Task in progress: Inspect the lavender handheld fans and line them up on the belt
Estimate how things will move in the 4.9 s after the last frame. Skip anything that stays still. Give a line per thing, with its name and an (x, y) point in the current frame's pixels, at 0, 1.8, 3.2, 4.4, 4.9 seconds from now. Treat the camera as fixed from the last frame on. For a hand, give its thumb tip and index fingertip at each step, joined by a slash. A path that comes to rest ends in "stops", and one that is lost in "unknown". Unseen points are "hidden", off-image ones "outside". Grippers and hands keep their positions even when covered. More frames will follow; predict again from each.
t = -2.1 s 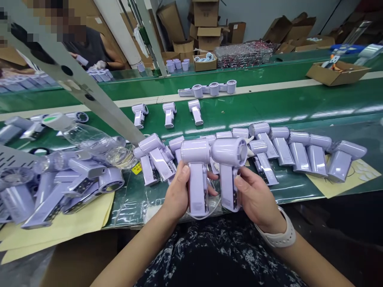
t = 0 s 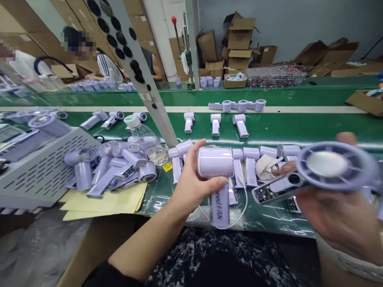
lavender handheld fan: (218, 180) (228, 202) hidden hidden hidden
lavender handheld fan: (216, 123) (216, 123) (234, 116) (199, 163) (199, 167)
lavender handheld fan: (240, 124) (240, 124) (246, 114) (216, 154) (214, 157)
white charging cable: (238, 218) (238, 218) (238, 218) (224, 231) (225, 236)
left hand: (228, 166)/(221, 146) (231, 222)/(234, 171) (165, 190)/(178, 183) (183, 157)/(208, 164) (183, 165)/(210, 168)

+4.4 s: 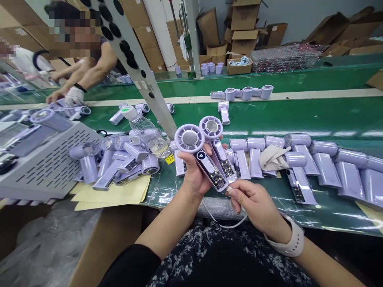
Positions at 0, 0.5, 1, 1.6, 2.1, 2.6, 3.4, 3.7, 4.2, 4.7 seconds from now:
lavender handheld fan: (200, 156) (202, 160) (186, 163) (196, 173) (191, 159) (200, 163) (201, 159) (199, 159) (222, 170) (217, 163)
lavender handheld fan: (218, 147) (218, 150) (205, 150) (211, 155) (206, 148) (216, 152) (224, 156) (227, 157) (240, 179) (241, 167)
off-white wiping cloth: (274, 158) (274, 158) (274, 158) (274, 158) (274, 158) (274, 158) (271, 159) (270, 155) (249, 160) (272, 152)
white charging cable: (227, 226) (229, 232) (223, 234) (229, 230) (227, 228) (227, 234) (238, 221) (234, 221) (230, 230) (237, 226)
left hand: (182, 150)/(210, 157) (182, 158)/(212, 162) (159, 157)/(197, 165) (172, 172)/(205, 171) (168, 152)/(203, 163) (183, 163)/(211, 167) (220, 174)/(211, 164) (214, 176)/(212, 168) (232, 192)/(229, 183) (231, 185)/(226, 176)
right hand: (225, 189)/(229, 202) (224, 188)/(226, 206) (223, 194)/(226, 210) (227, 187)/(228, 204) (216, 195)/(225, 217) (221, 191)/(221, 210) (275, 153)/(272, 159) (270, 148)/(266, 151) (242, 148)/(233, 145) (261, 156)/(266, 139)

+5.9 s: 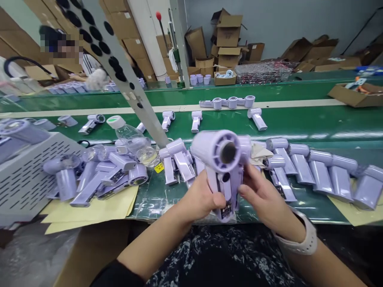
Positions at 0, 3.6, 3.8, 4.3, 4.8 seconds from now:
lavender handheld fan: (257, 118) (217, 112) (201, 116) (194, 158) (197, 157)
lavender handheld fan: (196, 120) (207, 117) (192, 134) (184, 172) (182, 167)
white charging cable: hidden (219, 192) (219, 192) (225, 217) (211, 236)
left hand: (219, 192)/(231, 176) (159, 198)/(174, 189) (167, 175)/(186, 163) (179, 177)/(194, 172) (155, 159)/(191, 168)
right hand: (241, 179)/(236, 161) (209, 122)/(213, 121) (204, 138)/(205, 137) (225, 170)/(225, 172) (204, 203)/(216, 222)

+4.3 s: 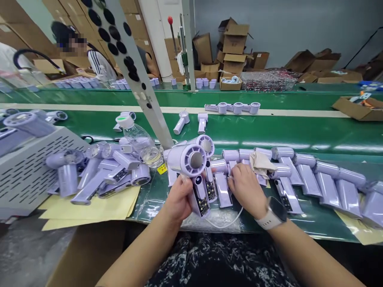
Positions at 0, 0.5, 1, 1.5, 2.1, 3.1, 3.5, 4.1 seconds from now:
lavender handheld fan: (207, 162) (209, 159) (206, 162) (206, 164) (245, 177) (257, 183) (273, 192) (263, 191)
lavender handheld fan: (193, 175) (190, 170) (188, 175) (188, 180) (208, 183) (219, 179) (234, 187) (227, 184)
white charging cable: (230, 223) (219, 243) (217, 245) (221, 245) (233, 213) stops
left hand: (189, 179)/(203, 175) (167, 160)/(200, 170) (162, 173)/(200, 176) (161, 179)/(200, 184) (209, 186)/(207, 171) (220, 174)/(220, 177) (230, 196)/(224, 176) (228, 188)/(231, 181)
right hand: (231, 175)/(231, 177) (211, 208)/(223, 229) (211, 202)/(211, 220) (220, 195)/(223, 217) (236, 196)/(231, 178) (266, 176)/(244, 187) (283, 195)/(266, 188) (268, 184)/(254, 187)

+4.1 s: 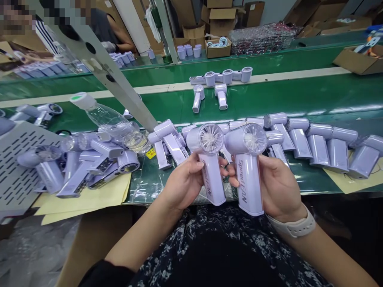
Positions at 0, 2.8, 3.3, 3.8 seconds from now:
lavender handheld fan: (209, 159) (305, 122) hidden hidden
lavender handheld fan: (221, 96) (221, 96) (221, 96) (235, 88)
lavender handheld fan: (198, 97) (198, 97) (198, 97) (206, 68)
right hand: (254, 152)/(239, 157) (305, 129)/(347, 93) (310, 90)/(312, 90) (217, 101)/(221, 98)

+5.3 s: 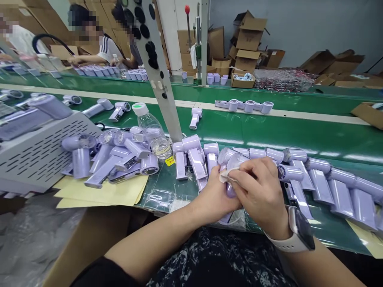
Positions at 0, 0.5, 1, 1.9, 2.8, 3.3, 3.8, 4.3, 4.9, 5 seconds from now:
lavender handheld fan: hidden hidden (204, 148) (217, 141) (247, 148) (290, 168) (270, 174) (269, 176) (291, 184) (279, 179)
lavender handheld fan: (230, 174) (216, 167) (189, 161) (197, 152) (239, 179) (230, 167) (230, 169) (231, 168) (252, 177) (244, 174)
off-white wiping cloth: (232, 169) (275, 155) (278, 154) (278, 154) (278, 154) (278, 154) (278, 154) (278, 154) hidden hidden
white charging cable: (238, 212) (238, 212) (231, 229) (234, 235) (237, 218) (237, 218) (237, 218) hidden hidden hidden
left hand: (248, 200)/(249, 182) (229, 174)/(222, 158) (177, 159)/(198, 160) (173, 143)/(206, 159) (233, 190)/(229, 163) (240, 190)/(235, 166) (237, 178)/(233, 173) (240, 184)/(233, 175) (244, 193)/(235, 176) (251, 204)/(244, 175)
right hand: (233, 172)/(228, 180) (275, 156)/(275, 151) (235, 186)/(233, 186) (231, 192)/(227, 207) (252, 181)/(244, 158) (273, 181)/(265, 174) (262, 178)/(253, 181) (265, 177)/(256, 180) (287, 186)/(267, 181) (279, 178)/(265, 175)

